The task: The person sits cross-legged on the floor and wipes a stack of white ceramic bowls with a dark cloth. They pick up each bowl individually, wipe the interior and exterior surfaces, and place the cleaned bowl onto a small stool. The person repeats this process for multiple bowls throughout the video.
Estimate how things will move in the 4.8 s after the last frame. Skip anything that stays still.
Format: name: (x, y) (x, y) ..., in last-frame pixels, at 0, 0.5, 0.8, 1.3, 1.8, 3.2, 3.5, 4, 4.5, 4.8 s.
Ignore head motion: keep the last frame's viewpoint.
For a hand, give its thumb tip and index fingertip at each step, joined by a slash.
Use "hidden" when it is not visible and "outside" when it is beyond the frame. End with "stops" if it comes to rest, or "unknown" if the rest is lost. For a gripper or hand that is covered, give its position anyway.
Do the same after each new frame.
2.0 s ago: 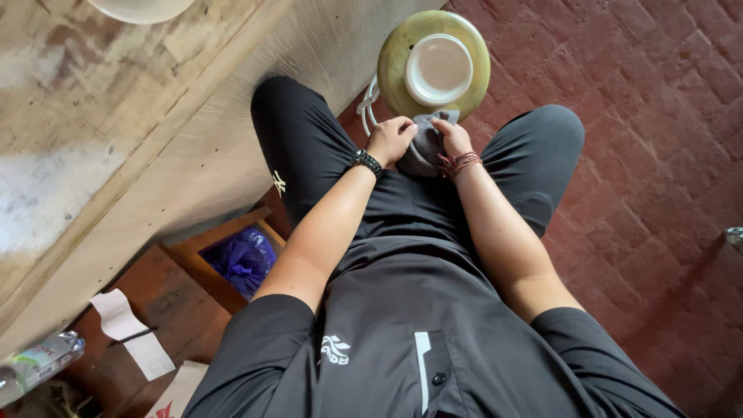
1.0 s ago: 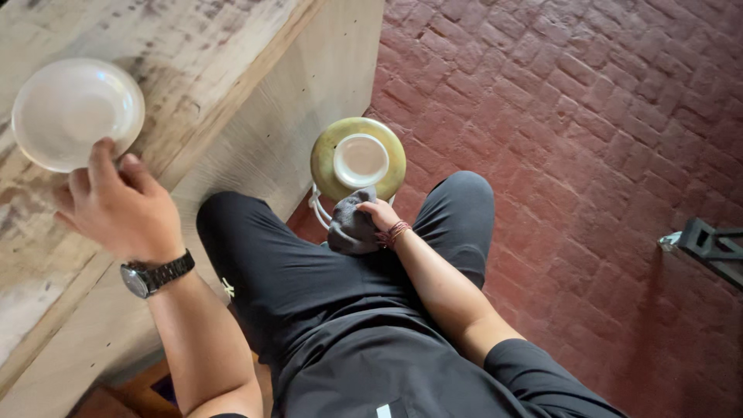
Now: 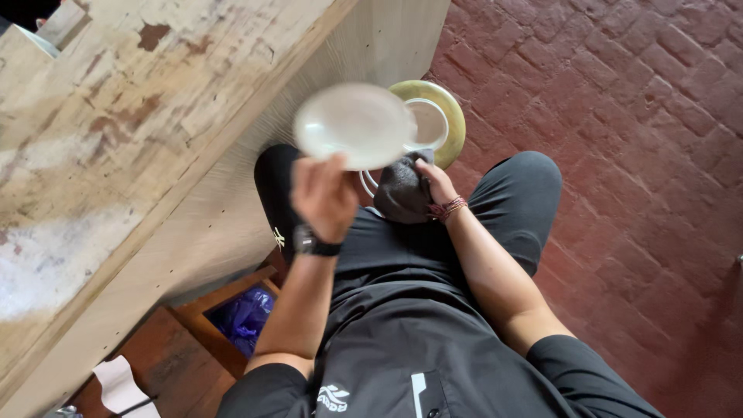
small white ceramic dish: (354, 125) (416, 156) (418, 157) (403, 163) (395, 163) (371, 156) (396, 167) (406, 186) stops
dark gray cloth: (403, 188) (421, 199) (415, 201) (414, 203) (414, 204) (407, 175) (437, 180) (420, 223) (416, 228) (414, 228)
left hand: (333, 172)/(341, 155) (400, 184)/(409, 172) (384, 166)/(377, 151) (376, 159)/(385, 149) (365, 157)/(373, 152) (340, 154)/(353, 150) (357, 157)/(370, 154) (375, 160)/(386, 163) (369, 159)/(394, 167) (368, 158)/(396, 161)
right hand: (420, 161)/(408, 159) (442, 155)/(426, 151) (444, 153)/(433, 148) (430, 156)/(423, 155) (424, 160)/(417, 159) (408, 184)/(407, 174) (450, 155)/(432, 149) (436, 168)/(415, 162) (436, 168)/(413, 167) (447, 167)/(414, 165)

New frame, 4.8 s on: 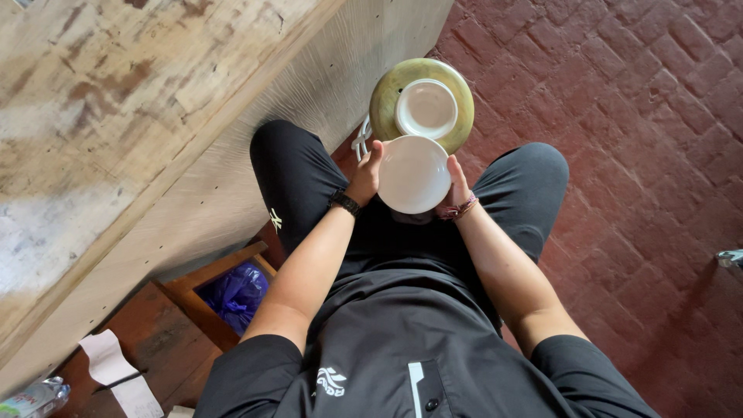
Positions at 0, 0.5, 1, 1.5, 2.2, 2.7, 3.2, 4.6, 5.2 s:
small white ceramic dish: (414, 174) (414, 171) (413, 162) (412, 161) (414, 164) (412, 161) (410, 161) (403, 156) (400, 154)
dark gray cloth: (416, 217) (417, 215) (419, 207) (421, 205) (416, 208) (424, 203) (429, 197) (429, 184) (428, 179)
left hand: (375, 142)/(403, 147) (370, 140)/(398, 149) (374, 141)/(391, 137) (373, 140)/(387, 146) (373, 142)/(396, 145) (373, 141)/(390, 145) stops
right hand: (455, 157)/(420, 152) (448, 154)/(415, 146) (448, 141)/(421, 139) (449, 143)/(431, 139) (446, 148)/(420, 144) (440, 145)/(431, 142) (435, 146)/(433, 146) (431, 149)/(429, 146) (426, 156)/(425, 147)

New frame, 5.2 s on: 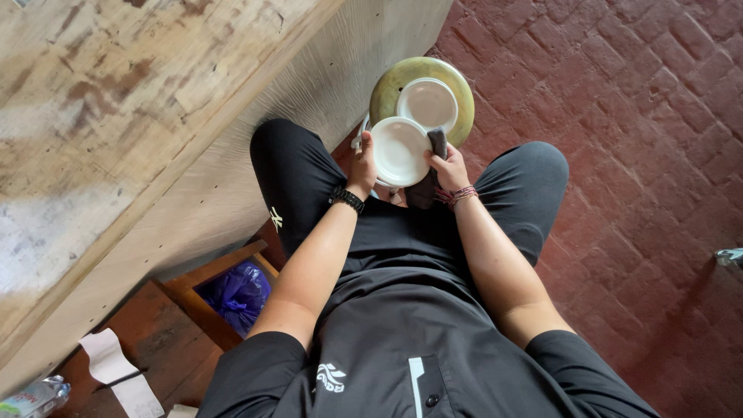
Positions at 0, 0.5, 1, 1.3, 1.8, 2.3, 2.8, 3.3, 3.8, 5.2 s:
small white ceramic dish: (401, 151) (398, 149) (398, 148) (397, 147) (398, 145) (423, 126) (430, 122) stops
left hand: (365, 135)/(385, 140) (365, 134)/(383, 139) (366, 134)/(382, 142) (367, 134)/(383, 145) (371, 135)/(379, 153) (399, 148)/(399, 148) (407, 154)/(403, 140) (408, 153)/(403, 149) (408, 153)/(404, 154) (414, 158)/(407, 141)
right hand: (426, 153)/(426, 144) (425, 151)/(425, 144) (424, 158)/(423, 145) (424, 156)/(423, 144) (427, 155)/(426, 144) (443, 146)/(447, 138) (446, 144)/(451, 136) stops

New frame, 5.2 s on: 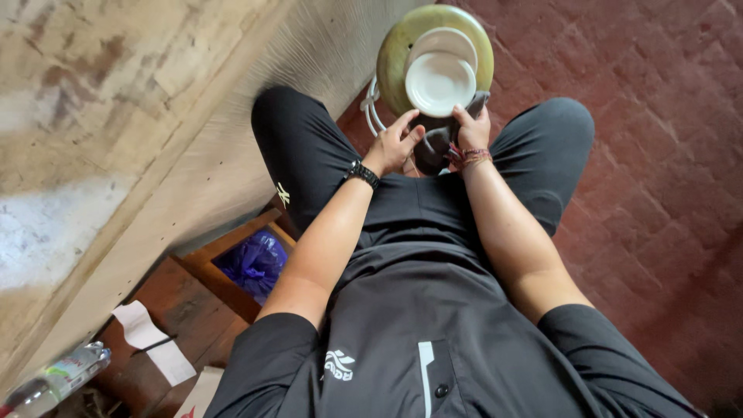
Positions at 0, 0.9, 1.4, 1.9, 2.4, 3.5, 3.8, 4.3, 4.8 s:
small white ceramic dish: (440, 84) (439, 84) (438, 81) (436, 77) (435, 68) stops
left hand: (423, 130)/(415, 111) (428, 135)/(423, 107) (426, 132)/(418, 104) (425, 128)/(415, 101) (428, 131)/(419, 103) (428, 137)/(418, 105) (420, 131)/(416, 113) (418, 137)/(415, 130) (415, 132)/(412, 131)
right hand: (456, 107)/(464, 97) (454, 106)/(457, 99) (451, 108)/(454, 102) (447, 113)/(450, 106) (455, 116)/(458, 109) (455, 113)/(463, 100) (446, 112)/(460, 101) (427, 125)/(430, 108) (428, 128)/(431, 108)

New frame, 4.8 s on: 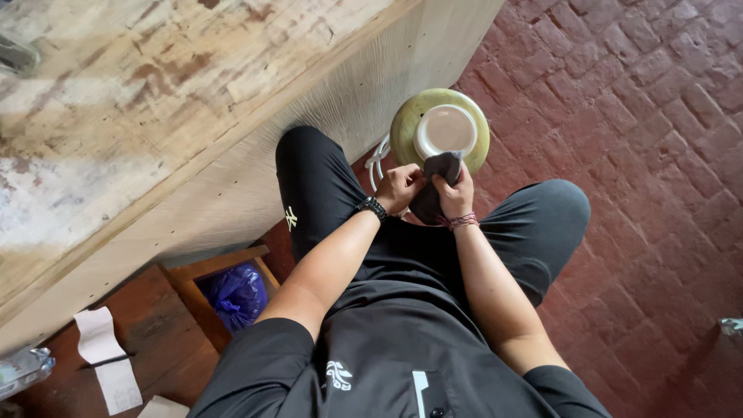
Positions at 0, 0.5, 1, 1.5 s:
dark gray cloth: (434, 185) (429, 186) (430, 183) (439, 169)
left hand: (424, 179)/(421, 178) (417, 163)/(414, 162) (425, 177)/(416, 179) (433, 183)/(429, 167)
right hand: (436, 177)/(440, 161) (428, 175)/(433, 160) (431, 174)/(433, 158) (453, 160)/(432, 154)

